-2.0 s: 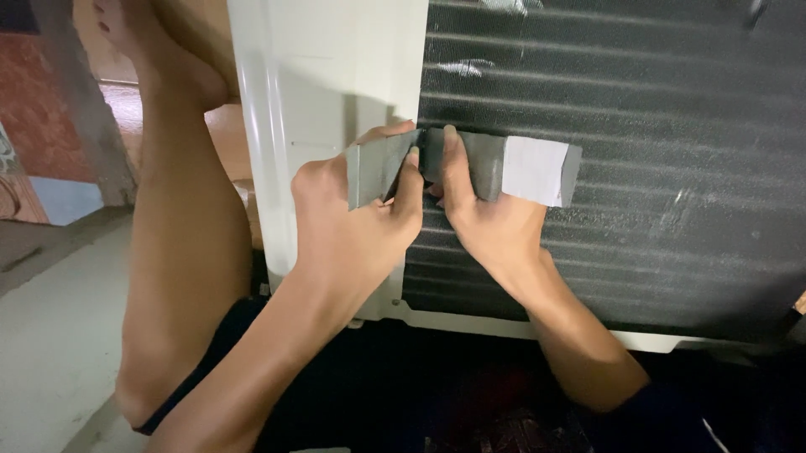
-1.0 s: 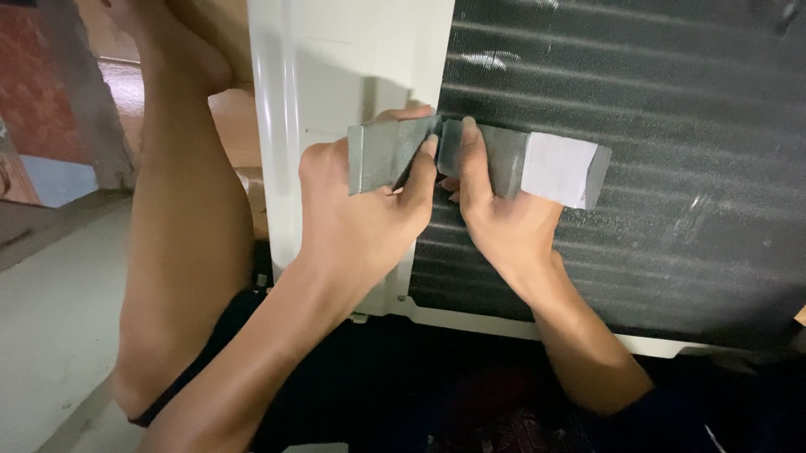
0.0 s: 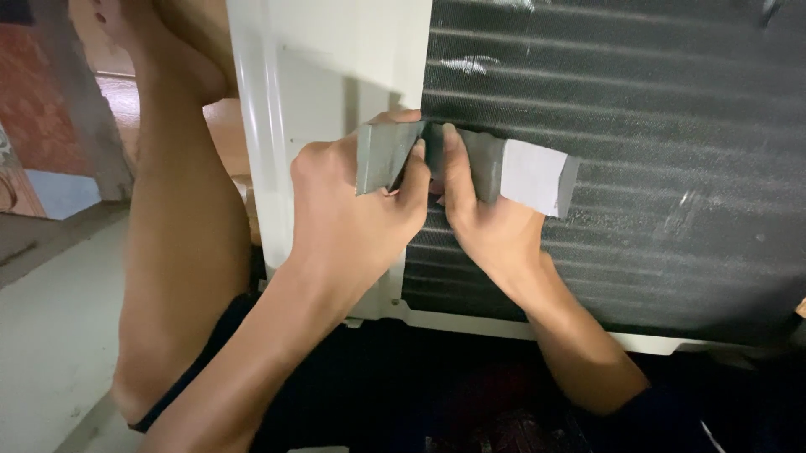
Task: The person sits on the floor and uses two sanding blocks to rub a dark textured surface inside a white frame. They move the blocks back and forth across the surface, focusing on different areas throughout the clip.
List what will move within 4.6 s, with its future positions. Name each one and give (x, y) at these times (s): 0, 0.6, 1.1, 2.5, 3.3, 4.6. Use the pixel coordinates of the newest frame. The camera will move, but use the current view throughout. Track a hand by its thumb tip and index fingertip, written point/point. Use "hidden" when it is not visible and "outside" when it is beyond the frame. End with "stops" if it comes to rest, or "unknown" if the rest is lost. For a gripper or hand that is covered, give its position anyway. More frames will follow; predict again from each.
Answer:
plain gray-green sanding block: (387, 154) (381, 160) (380, 159) (387, 158) (356, 149) (370, 146)
gray sanding block with white band: (502, 170) (519, 168) (516, 167) (503, 175) (575, 167) (547, 159)
left hand: (410, 149)/(415, 126) (416, 160)/(421, 131) (413, 156)/(417, 128) (416, 154)/(421, 131) (391, 149)/(397, 124) (411, 147)/(411, 113)
right hand: (453, 138)/(450, 157) (461, 142)/(460, 158) (458, 140)/(462, 158) (452, 149)/(447, 158) (503, 131)/(512, 123) (488, 139)/(489, 142)

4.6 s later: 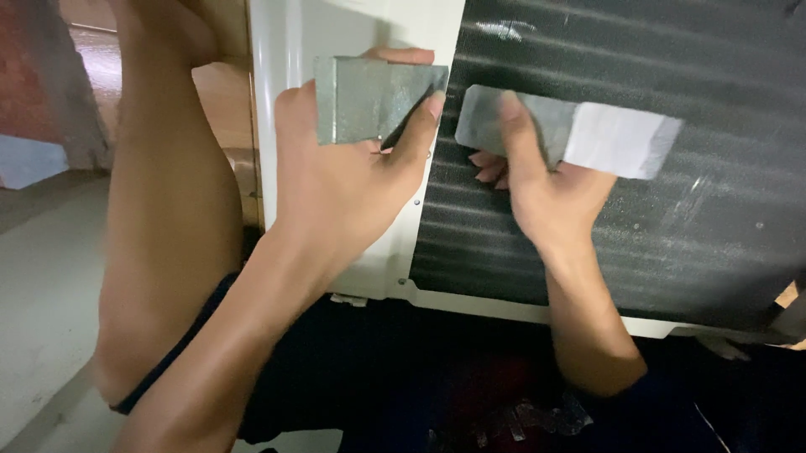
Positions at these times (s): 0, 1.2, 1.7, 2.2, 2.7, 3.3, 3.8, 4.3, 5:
plain gray-green sanding block: (379, 101) (401, 109) (393, 105) (403, 112) (401, 115) (396, 111) (394, 107) (393, 109) (394, 115)
gray sanding block with white band: (568, 132) (558, 136) (556, 133) (552, 134) (546, 136) (536, 145) (560, 140) (545, 135) (545, 132)
left hand: (426, 105)/(430, 63) (441, 116)/(443, 77) (437, 115)/(439, 79) (436, 115)/(444, 84) (432, 119)/(439, 88) (436, 119)/(441, 85) (432, 111)/(437, 75) (431, 116)/(436, 81) (432, 121)/(436, 86)
right hand: (506, 107)/(504, 113) (497, 110)/(493, 122) (492, 109)/(494, 118) (490, 110)/(493, 120) (487, 110)/(495, 117) (479, 122)/(481, 112) (495, 110)/(498, 119) (484, 111)/(489, 118) (484, 105)/(488, 119)

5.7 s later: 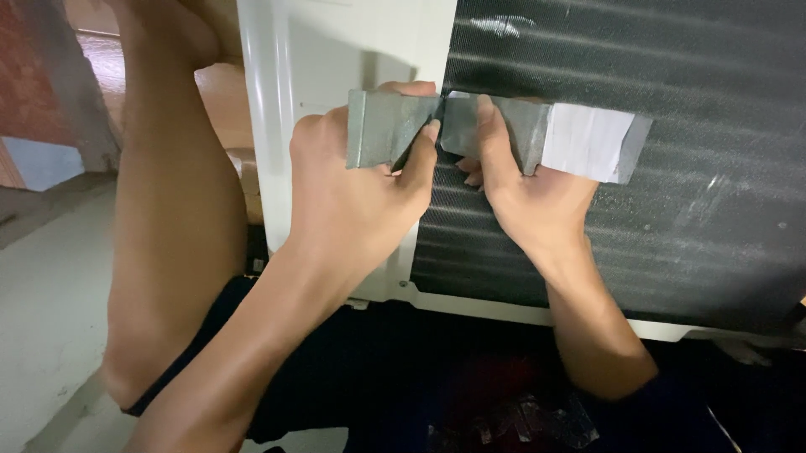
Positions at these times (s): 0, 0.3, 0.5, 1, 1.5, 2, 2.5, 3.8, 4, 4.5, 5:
gray sanding block with white band: (545, 136) (543, 136) (543, 136) (536, 136) (534, 136) (529, 146) (546, 138) (534, 132) stops
right hand: (482, 111)/(485, 124) (481, 112)/(486, 118) (480, 112)/(485, 119) (477, 110)/(478, 131) (475, 109)/(474, 131) (470, 122)/(470, 124) (485, 112)/(492, 120) (478, 111)/(476, 124) stops

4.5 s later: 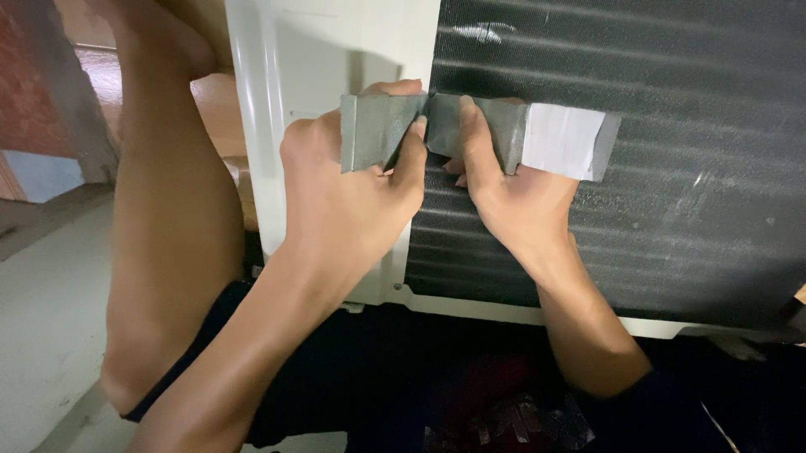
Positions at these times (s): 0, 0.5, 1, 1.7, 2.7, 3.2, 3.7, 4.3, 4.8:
plain gray-green sanding block: (380, 130) (380, 131) (384, 133) (381, 126) (317, 106) (283, 86) (287, 60) (494, 130) (568, 167)
gray sanding block with white band: (523, 136) (522, 136) (521, 136) (522, 140) (529, 139) (616, 136) outside outside outside
left hand: (410, 126)/(415, 95) (407, 128)/(416, 98) (406, 127)/(415, 93) (408, 123)/(415, 89) (383, 99)/(374, 59) (337, 87)/(322, 35) (351, 62)/(334, 13) (550, 145)/(547, 96) (606, 176)/(616, 142)
right hand: (463, 114)/(464, 127) (464, 114)/(467, 132) (467, 114)/(465, 129) (466, 117)/(466, 113) (470, 127)/(481, 129) (572, 127)/(598, 125) outside outside (764, 198)/(733, 245)

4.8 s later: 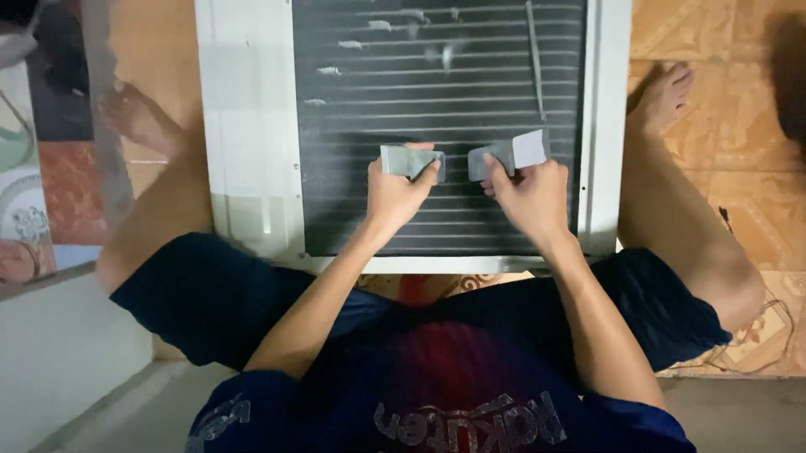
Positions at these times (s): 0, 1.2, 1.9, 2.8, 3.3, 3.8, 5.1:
plain gray-green sanding block: (412, 162) (421, 162) (422, 162) (423, 162) (427, 162) (427, 157) (422, 162)
gray sanding block with white band: (509, 155) (487, 161) (490, 160) (486, 160) (483, 161) stops
left hand: (432, 166)/(431, 148) (443, 168)/(442, 150) (443, 169)/(442, 151) (446, 166)/(443, 148) (444, 162)/(444, 147) (448, 163)/(447, 143) (441, 167)/(443, 151)
right hand: (487, 157)/(492, 187) (470, 162)/(487, 194) (473, 158)/(495, 197) (466, 162)/(490, 198) (463, 163)/(489, 200) (464, 162)/(492, 202) (466, 169)/(492, 203)

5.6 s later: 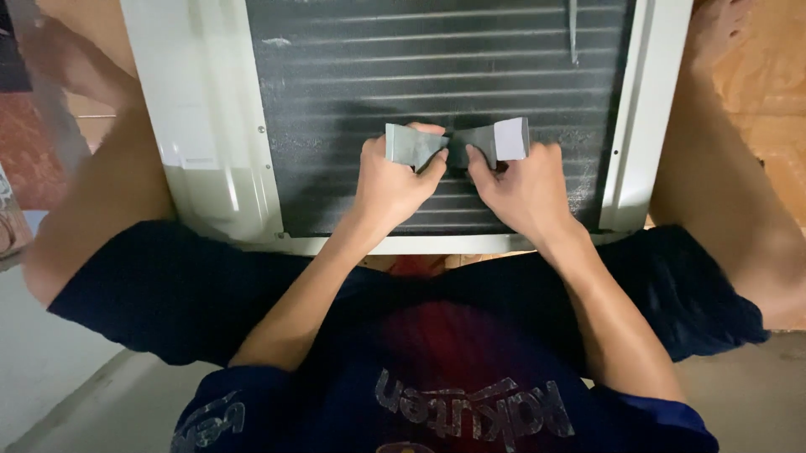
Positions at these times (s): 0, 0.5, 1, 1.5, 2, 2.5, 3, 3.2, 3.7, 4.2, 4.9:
plain gray-green sanding block: (414, 146) (414, 153) (425, 155) (426, 153) (423, 160) (435, 159) (422, 154) (424, 154) (424, 151) (409, 141) (432, 149)
gray sanding block with white band: (490, 142) (479, 150) (473, 151) (475, 148) (480, 153) (483, 141) (478, 150) (478, 150) (471, 147) stops
left hand: (439, 154)/(444, 136) (435, 150)/(442, 129) (441, 146)/(445, 129) (441, 145)/(446, 124) (438, 177)/(442, 124) (440, 175)/(445, 129) (436, 169)/(437, 122) (432, 171)/(439, 121) (437, 191)/(442, 111) (421, 146)/(423, 111) (444, 142)/(437, 153)
right hand: (475, 141)/(505, 189) (464, 148)/(495, 195) (450, 148)/(478, 194) (451, 143)/(474, 192) (461, 175)/(467, 124) (466, 164)/(471, 112) (461, 170)/(474, 115) (462, 170)/(474, 116) (462, 163)/(467, 111) (462, 168)/(466, 115) (453, 150)/(453, 119)

